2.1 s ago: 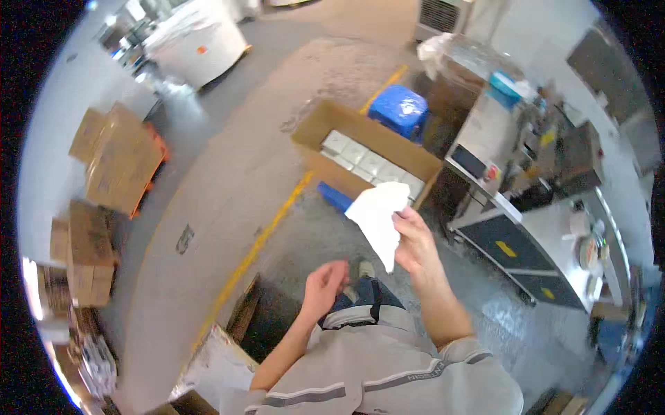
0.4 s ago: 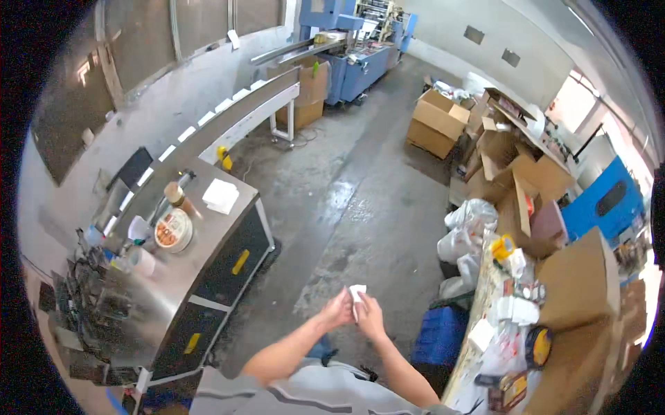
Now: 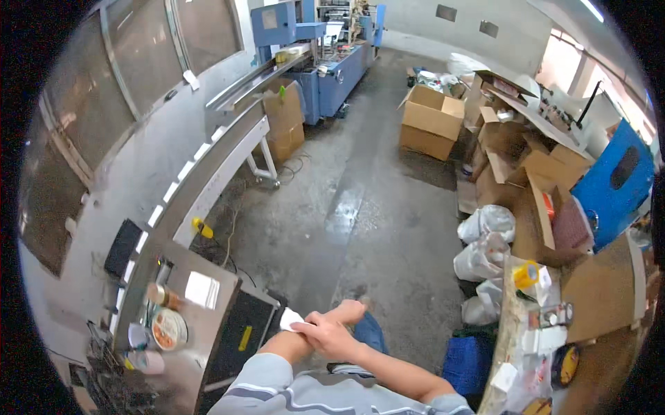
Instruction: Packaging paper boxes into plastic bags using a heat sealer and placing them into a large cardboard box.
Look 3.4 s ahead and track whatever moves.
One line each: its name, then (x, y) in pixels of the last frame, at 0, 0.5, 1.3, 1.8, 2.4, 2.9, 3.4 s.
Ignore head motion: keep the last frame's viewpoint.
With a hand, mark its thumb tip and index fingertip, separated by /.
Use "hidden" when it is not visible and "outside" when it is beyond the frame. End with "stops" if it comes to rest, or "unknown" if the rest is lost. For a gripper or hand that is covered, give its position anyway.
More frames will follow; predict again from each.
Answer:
white paper tissue: (291, 321) (368, 233) (345, 133) hidden hidden hidden hidden
left hand: (361, 317)/(359, 315) (338, 218)/(342, 226) (289, 173)/(291, 176) (304, 196)/(308, 203) (343, 219)/(347, 222) (386, 276)/(384, 278) (419, 325)/(422, 322)
right hand: (311, 337)/(299, 326) (375, 239)/(373, 236) (354, 131)/(355, 133) (302, 80)/(304, 80) (326, 177)/(327, 180) (316, 237)/(318, 237) (313, 359)/(314, 354)

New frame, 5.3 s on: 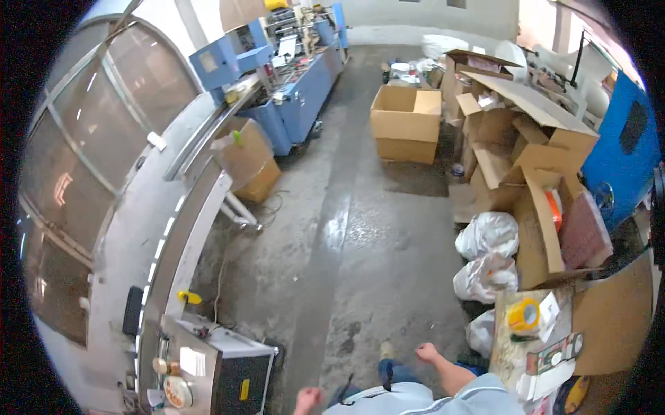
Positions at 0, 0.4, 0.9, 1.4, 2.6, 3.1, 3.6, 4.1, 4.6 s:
left hand: (323, 392)/(325, 394) (336, 312)/(335, 317) (341, 183)/(340, 186) (327, 162)/(328, 166) (341, 85)/(340, 90) (338, 66)/(339, 67) (350, 61)/(351, 63) (360, 71)/(359, 77) (361, 75)/(354, 82)
right hand: (420, 352)/(421, 355) (426, 272)/(426, 273) (417, 208)/(417, 212) (380, 122)/(381, 124) (375, 72)/(375, 73) (376, 74)/(376, 76) (366, 62)/(365, 62) (362, 69)/(367, 74) (365, 73)/(368, 77)

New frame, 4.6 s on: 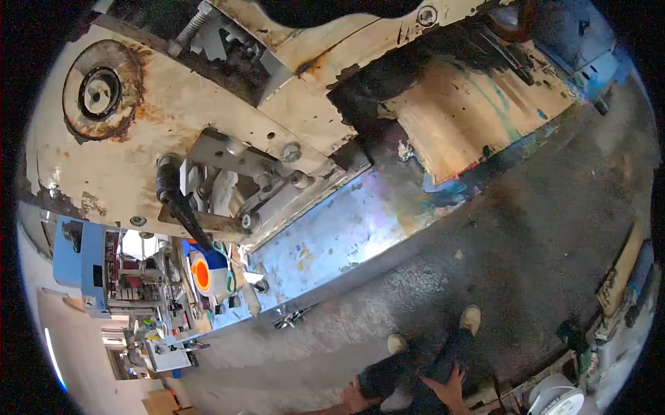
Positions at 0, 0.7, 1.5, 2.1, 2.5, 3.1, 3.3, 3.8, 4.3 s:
left hand: (381, 398)/(357, 377) (387, 398)/(362, 373) outside/(381, 404) outside outside/(379, 409) (359, 407)/(358, 404) (334, 405)/(337, 405) (289, 405)/(294, 403) (243, 406)/outside
right hand: (428, 389)/(457, 366) (424, 381)/(453, 358) (427, 401)/(441, 387) (460, 385)/(463, 381) (472, 367)/(469, 367) (478, 334)/(475, 337) (473, 331)/(472, 331) (399, 360)/(401, 366) (274, 368)/(281, 368)

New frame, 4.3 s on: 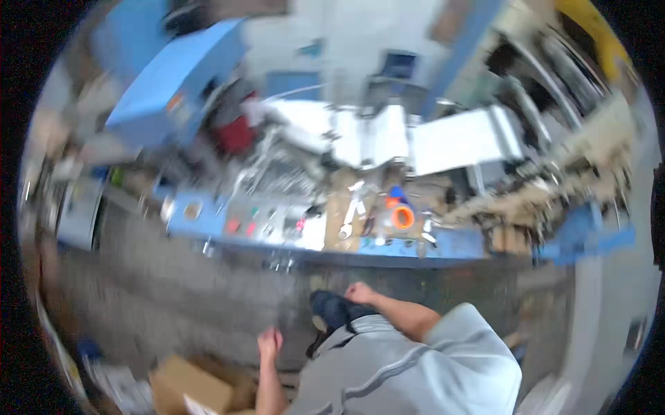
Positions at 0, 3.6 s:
left hand: (275, 329)/(280, 340) (280, 334)/(274, 325)
right hand: (349, 296)/(351, 298) (351, 334)/(347, 339)

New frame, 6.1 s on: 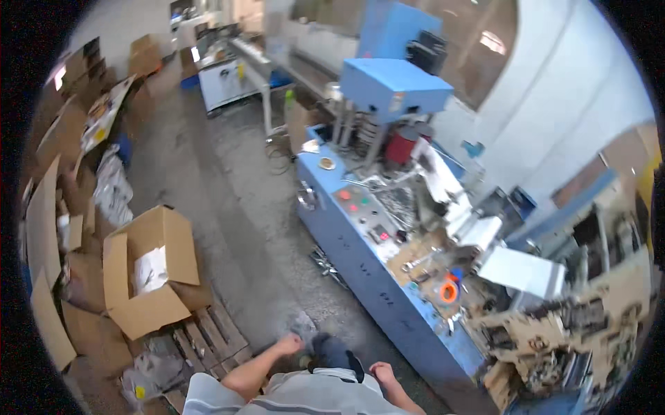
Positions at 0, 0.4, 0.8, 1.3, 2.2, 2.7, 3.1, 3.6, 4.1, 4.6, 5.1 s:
left hand: (307, 349)/(307, 350) (222, 311)/(225, 316) (199, 267)/(202, 274) (213, 95)/(217, 97) (181, 78)/(183, 79) (170, 75)/(171, 77) (161, 74)/(162, 75) (160, 68)/(161, 70) (152, 74)/(152, 76) (150, 89)/(149, 90) (158, 73)/(158, 74)
right hand: (379, 373)/(374, 373) (327, 285)/(330, 287) (251, 173)/(254, 175) (226, 88)/(226, 92) (183, 78)/(185, 78) (172, 74)/(173, 76) (162, 73)/(164, 74) (162, 68)/(163, 69) (159, 67)/(160, 68) (177, 73)/(177, 74) (176, 68)/(177, 70)

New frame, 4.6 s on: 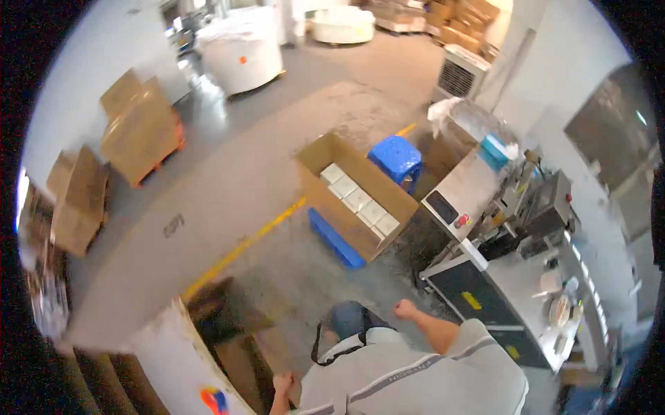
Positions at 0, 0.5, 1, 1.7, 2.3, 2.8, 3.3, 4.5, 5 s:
round white air cooler dial: hidden hidden hidden (463, 57) (463, 57) (463, 57) (463, 57) (465, 67) (469, 70)
left hand: (293, 374)/(291, 374) (232, 258)/(233, 261) (216, 206)/(215, 209) (271, 111)/(269, 115) (332, 80)/(330, 81) (358, 64)/(357, 65) (387, 56)/(385, 57) (396, 55)/(393, 57) (400, 63)/(398, 64)
right hand: (394, 312)/(398, 314) (312, 233)/(315, 236) (282, 168)/(285, 173) (324, 123)/(324, 128) (371, 95)/(369, 97) (440, 68)/(441, 70) (463, 61)/(468, 61) (463, 57)/(468, 59) (417, 78)/(416, 82)

